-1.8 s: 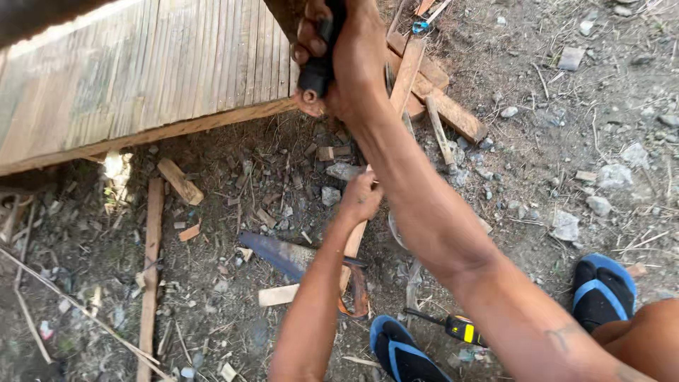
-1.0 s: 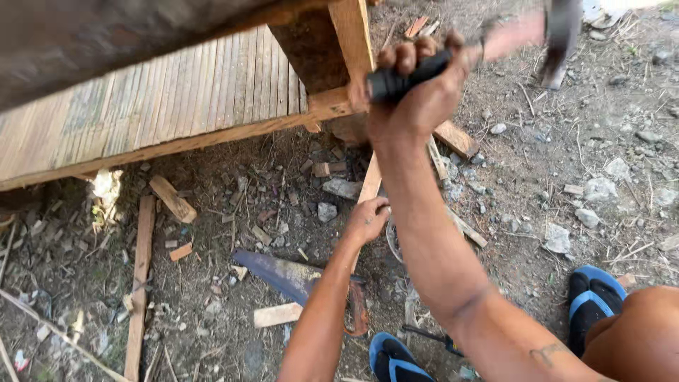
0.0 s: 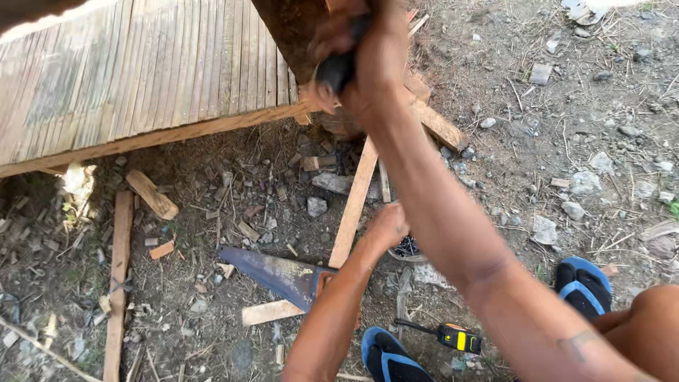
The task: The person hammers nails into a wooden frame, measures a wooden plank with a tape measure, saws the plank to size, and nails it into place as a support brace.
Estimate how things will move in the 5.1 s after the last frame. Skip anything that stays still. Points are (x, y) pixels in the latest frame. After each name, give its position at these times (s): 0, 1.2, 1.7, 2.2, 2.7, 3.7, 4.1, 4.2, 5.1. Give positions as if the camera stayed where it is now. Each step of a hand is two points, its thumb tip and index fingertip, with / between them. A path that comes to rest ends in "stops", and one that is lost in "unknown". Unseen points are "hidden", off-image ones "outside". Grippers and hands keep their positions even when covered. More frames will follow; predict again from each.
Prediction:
claw hammer with black grip: (350, 42) (477, 62) (491, 73) (483, 61) (472, 30) (424, 63) (406, 37) (450, 60) (428, 45)
left hand: (413, 218)/(418, 209) (375, 107)/(377, 93) (287, 23)/(288, 44) outside outside (377, 168)/(373, 158) (400, 217)/(397, 202) (397, 221)/(394, 206) (404, 233)/(403, 220)
right hand: outside/(363, 5) (480, 62)/(448, 74) (483, 91)/(488, 64) (488, 80)/(469, 54) (483, 19)/(451, 21) (476, 15)/(445, 24) (473, 11)/(434, 32) (489, 14)/(456, 30) (472, 3)/(439, 35)

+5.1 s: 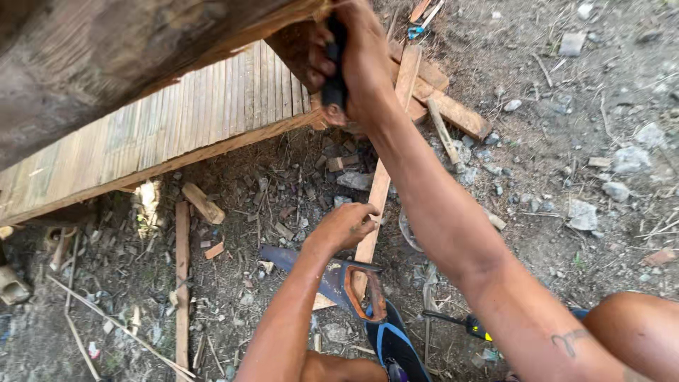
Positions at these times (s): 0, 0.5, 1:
claw hammer with black grip: (335, 42) (408, 15) (462, 66)
left hand: (372, 223)/(374, 211) (435, 211)/(439, 209) (457, 205)/(461, 206)
right hand: outside/(344, 32) (407, 40)/(387, 42) (456, 91)/(446, 91)

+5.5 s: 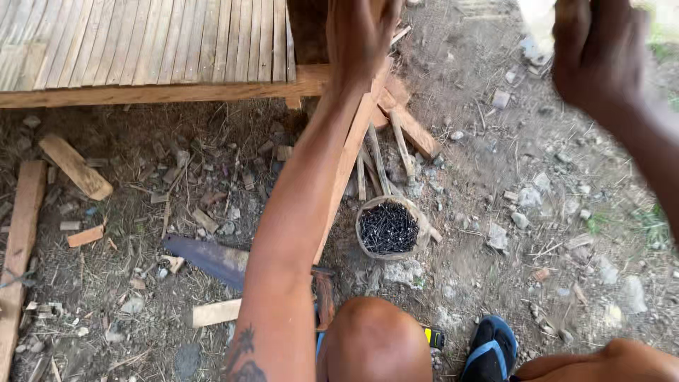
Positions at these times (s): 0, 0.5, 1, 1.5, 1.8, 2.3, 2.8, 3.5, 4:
claw hammer with black grip: hidden (471, 162) (475, 160) (472, 120) (470, 115) (482, 106) (492, 92) (501, 91) (430, 107)
left hand: (392, 30)/(372, 11) (382, 231)/(383, 233) (393, 225)/(394, 222) (419, 80)/(409, 72) (400, 53)/(401, 32) (392, 53)/(398, 28) (388, 63)/(398, 37) (368, 77)/(362, 45) (368, 78)/(360, 50)
right hand: (533, 40)/(541, 26) (466, 183)/(475, 176) (476, 184)/(480, 182) (467, 150)/(466, 152) (464, 143)/(460, 143) (462, 124)/(454, 124) (475, 116)/(466, 112) (470, 111)/(466, 104) (443, 125)/(435, 130)

